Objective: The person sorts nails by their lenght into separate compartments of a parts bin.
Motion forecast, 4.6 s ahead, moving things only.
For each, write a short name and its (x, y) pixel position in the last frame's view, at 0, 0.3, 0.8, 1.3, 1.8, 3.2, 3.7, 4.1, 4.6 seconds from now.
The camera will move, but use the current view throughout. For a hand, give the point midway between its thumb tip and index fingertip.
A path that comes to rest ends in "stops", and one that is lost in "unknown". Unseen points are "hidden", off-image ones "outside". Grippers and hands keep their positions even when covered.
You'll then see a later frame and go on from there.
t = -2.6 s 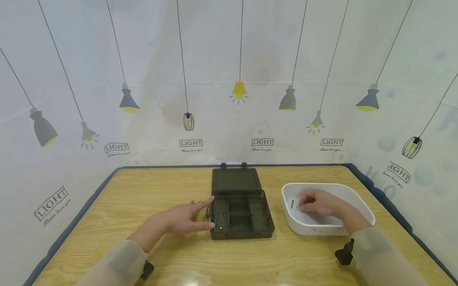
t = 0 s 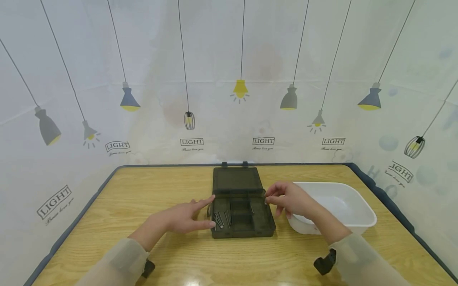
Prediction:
short metal nail: (266, 202) (257, 215) stops
short metal nail: (293, 204) (293, 204) (293, 204) (293, 204) (293, 204) (295, 206) (297, 201) (294, 198) (280, 196)
right hand: (265, 196) (265, 196) (275, 191) (290, 197) (290, 202) (294, 205) (293, 200) (290, 192) (277, 189)

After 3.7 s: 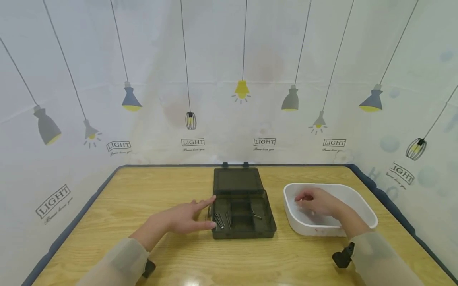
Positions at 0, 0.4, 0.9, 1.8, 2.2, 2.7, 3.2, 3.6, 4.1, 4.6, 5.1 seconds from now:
short metal nail: (298, 202) (295, 199) (281, 197) (261, 204) (260, 205) (258, 214) stops
right hand: (294, 201) (291, 193) (278, 189) (262, 198) (261, 199) (262, 198) (264, 198) (268, 197) (262, 180) (261, 179) (261, 183)

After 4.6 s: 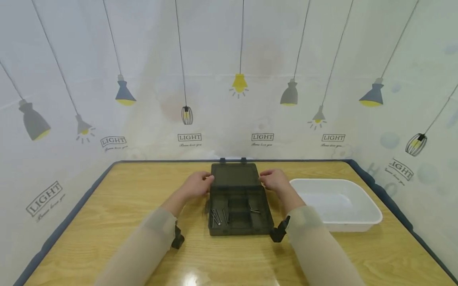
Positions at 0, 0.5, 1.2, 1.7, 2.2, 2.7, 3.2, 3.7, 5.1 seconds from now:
dark plastic parts bin with hinged lid: (238, 199) (238, 200) (237, 199) (236, 196) (237, 195) (237, 199) (238, 210) stops
left hand: (215, 175) (213, 179) (212, 179) (211, 175) (212, 170) (211, 173) (211, 186) (210, 201) (213, 215)
right hand: (259, 175) (259, 179) (259, 180) (259, 176) (259, 170) (261, 171) (266, 184) (268, 196) (263, 213)

